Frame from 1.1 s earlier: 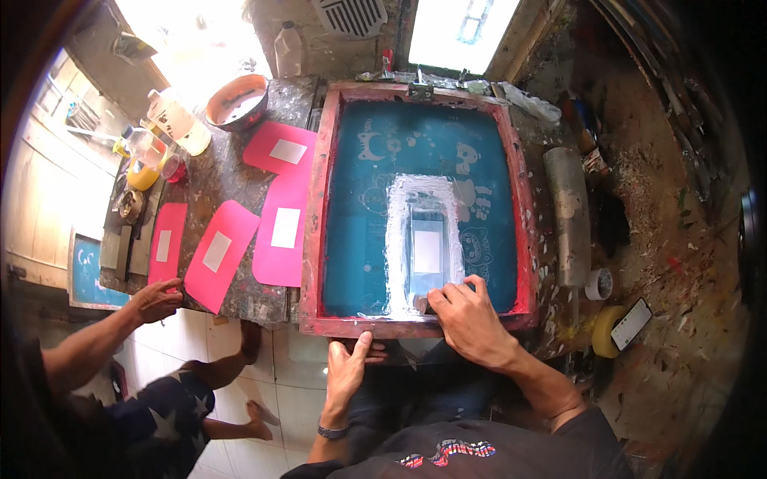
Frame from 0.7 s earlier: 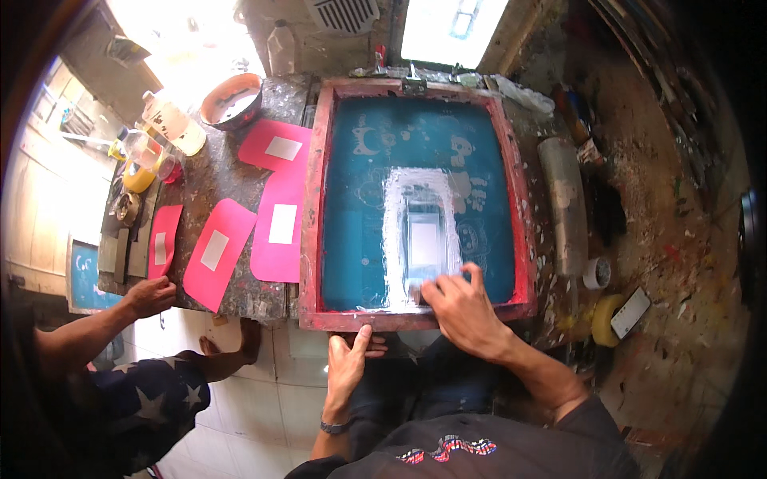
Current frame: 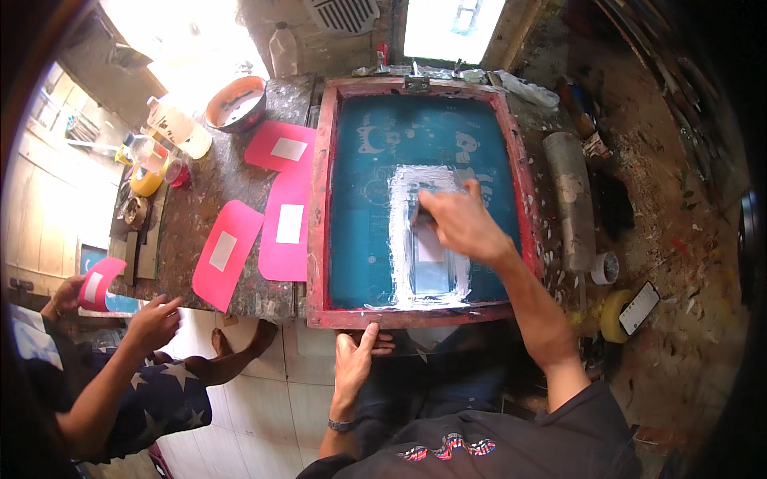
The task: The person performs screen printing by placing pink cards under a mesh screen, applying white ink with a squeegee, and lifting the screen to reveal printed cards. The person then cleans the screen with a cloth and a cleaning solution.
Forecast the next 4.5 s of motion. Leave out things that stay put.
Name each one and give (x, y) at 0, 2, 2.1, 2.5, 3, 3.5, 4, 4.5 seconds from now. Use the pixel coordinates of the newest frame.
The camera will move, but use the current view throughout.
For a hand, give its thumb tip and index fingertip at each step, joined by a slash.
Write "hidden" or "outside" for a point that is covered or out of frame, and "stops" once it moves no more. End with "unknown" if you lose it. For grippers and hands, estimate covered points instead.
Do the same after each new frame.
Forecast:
red-framed blue mesh printing screen: (422, 200) hidden hidden (419, 69) (427, 201) stops
small squeegee: (424, 216) hidden hidden outside (441, 273) (429, 270) (428, 189) (434, 206)
left hand: (373, 321)/(377, 329) (432, 300)/(425, 257) (432, 299)/(425, 256) (439, 292)/(418, 241) (361, 316)/(357, 317) (365, 321)/(371, 329) stops

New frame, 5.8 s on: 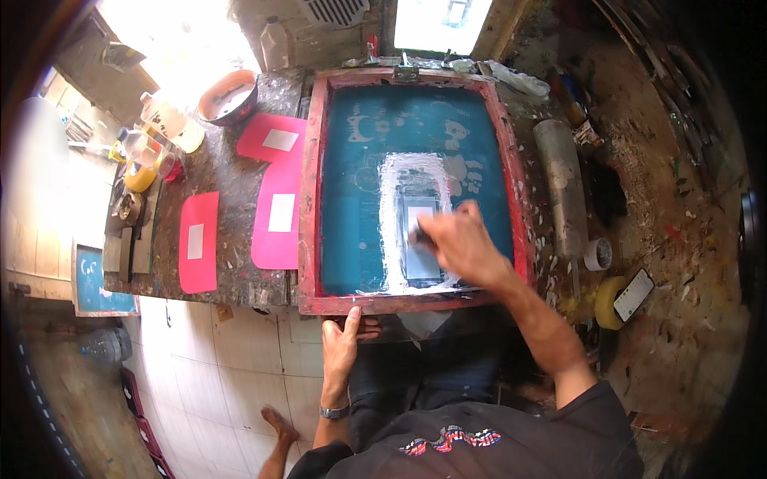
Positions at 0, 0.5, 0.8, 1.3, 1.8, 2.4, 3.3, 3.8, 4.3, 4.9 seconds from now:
red-framed blue mesh printing screen: (412, 187) (412, 187) (412, 187) (412, 187) (412, 187) (412, 187) (428, 181) (402, 21) (381, 23) (396, 169)
small squeegee: (424, 235) (428, 247) (432, 288) (429, 280) (428, 280) (428, 278) (440, 282) hidden outside (439, 250)
pink card: hidden hidden hidden hidden hidden hidden hidden (417, 237) (213, 242) (193, 226)
left hand: (354, 306)/(360, 314) (363, 325)/(359, 330) (397, 247)/(427, 226) (404, 252)/(426, 237) (399, 230)/(422, 214) (384, 325)/(362, 283) (381, 325)/(350, 304) (401, 292)/(402, 275) (182, 270)/(171, 249) (356, 272)/(355, 295)
right hand: (434, 238)/(429, 229) (439, 249)/(426, 239) (442, 290)/(428, 276) (436, 286)/(427, 272) (442, 285)/(433, 271) (442, 274)/(431, 267) (431, 281)/(442, 264) outside outside (435, 244)/(438, 229)

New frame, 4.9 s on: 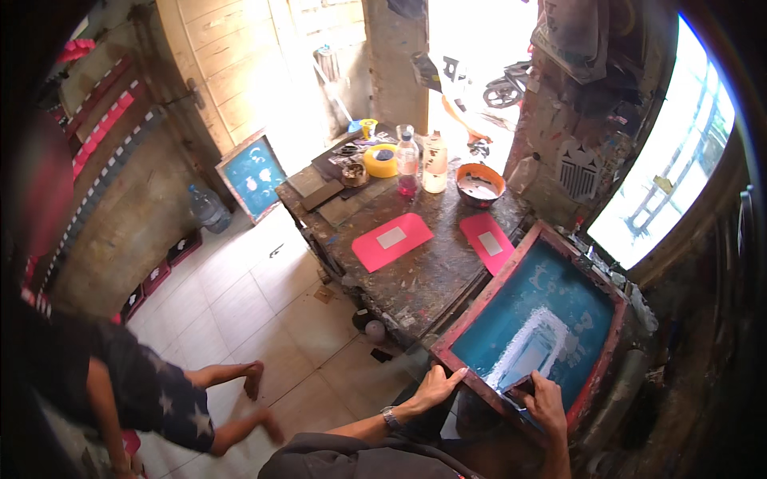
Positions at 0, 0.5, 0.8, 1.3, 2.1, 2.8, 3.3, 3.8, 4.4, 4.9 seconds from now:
small squeegee: (519, 393) (507, 209) (484, 186) (492, 187) stops
clear plastic masking film with white ink: (527, 351) (527, 351) (527, 351) (527, 351) (521, 363) (518, 361) (519, 363) (521, 363) (525, 365) (528, 367)
left hand: (468, 366)/(448, 378) (456, 381)/(434, 388) (455, 394)/(446, 384) (450, 382)/(436, 382) (444, 372)/(438, 381) stops
right hand: (519, 388)/(527, 381) (516, 214)/(521, 204) (487, 182)/(490, 174) (552, 289)/(549, 284) (564, 323)/(563, 315) (564, 317)/(564, 317) (566, 331)/(566, 324) (562, 340)/(560, 341) (553, 340)/(557, 329) (524, 375)/(524, 363)

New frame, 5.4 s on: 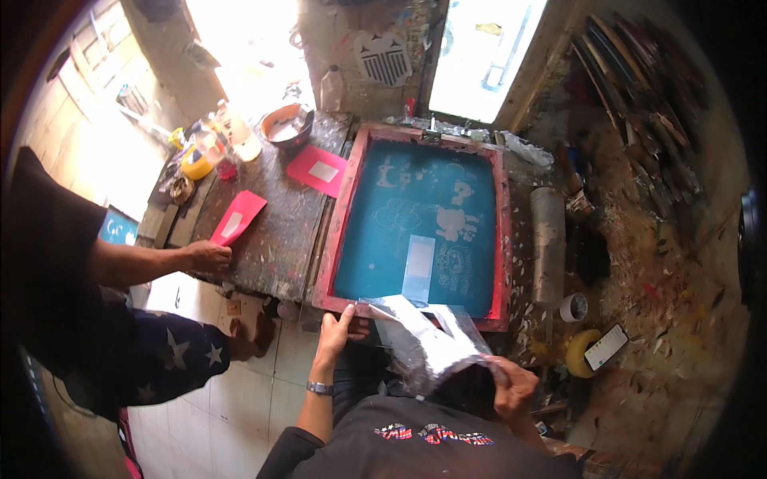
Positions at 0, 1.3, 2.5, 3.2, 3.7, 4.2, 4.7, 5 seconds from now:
red-framed blue mesh printing screen: (418, 224) (402, 211) stops
small squeegee: (302, 117) (302, 117) (302, 117) (279, 140) (280, 138) (286, 139) (278, 137) (275, 131)
clear plastic masking film with white ink: (429, 344) (398, 70) hidden hidden hidden hidden hidden hidden
left hand: (352, 304)/(358, 314) (289, 235)/(272, 231) (290, 243)/(274, 237) stops
right hand: (491, 367)/(486, 357) outside (291, 125)/(296, 120) (298, 140)/(291, 141) (299, 135)/(290, 129) (304, 151)/(305, 136) (293, 151)/(286, 132) (288, 148)/(284, 120)

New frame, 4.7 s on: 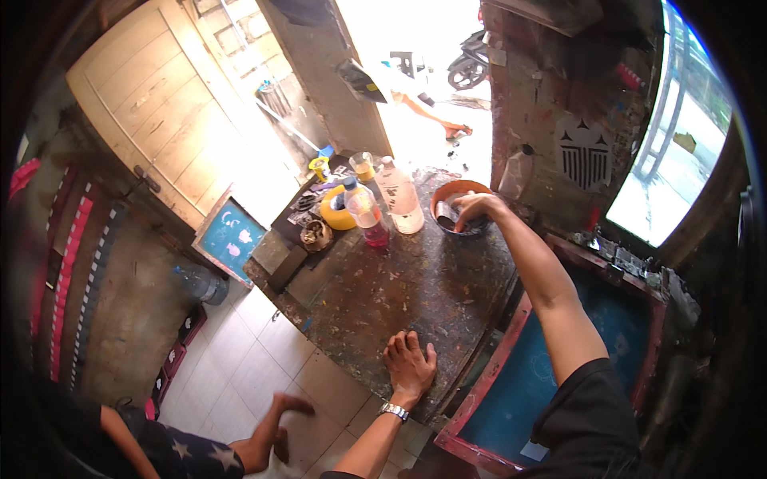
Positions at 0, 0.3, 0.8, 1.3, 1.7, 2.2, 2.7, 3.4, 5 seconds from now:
red-framed blue mesh printing screen: (561, 359) (561, 359) (561, 359) (561, 359) (561, 359) (561, 359) (561, 359) (561, 359) (572, 379)
right hand: (459, 235)/(451, 204) (452, 228)/(452, 188) (461, 228)/(464, 217) (466, 218)/(468, 207) (465, 209)/(466, 206) (466, 197)/(460, 190) (459, 184)/(460, 184) (460, 188)/(468, 193) (566, 395)/(557, 388)

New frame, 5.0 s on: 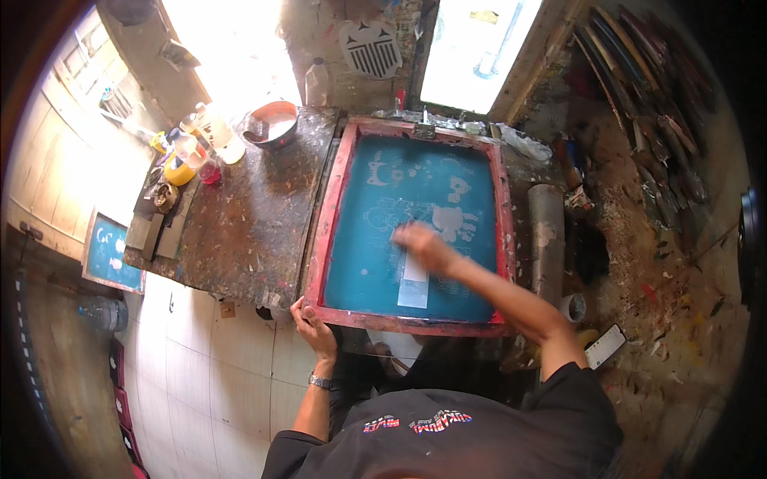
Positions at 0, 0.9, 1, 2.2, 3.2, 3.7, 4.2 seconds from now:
dark cleaning cloth: (403, 238) (400, 289) (411, 278) (414, 266) (405, 230) (413, 287) (484, 331)
left hand: (306, 308)/(306, 299) (305, 303)/(306, 297) (304, 305)/(305, 297) (345, 327)/(307, 295) (349, 324)/(308, 295) (346, 326)/(306, 296) (355, 323)/(328, 289)
right hand: (419, 243)/(405, 239) (399, 264)/(411, 264) (398, 273)/(409, 271) (413, 277)/(402, 268) (408, 254)/(395, 238) (424, 278)/(406, 274) (479, 329)/(470, 318)

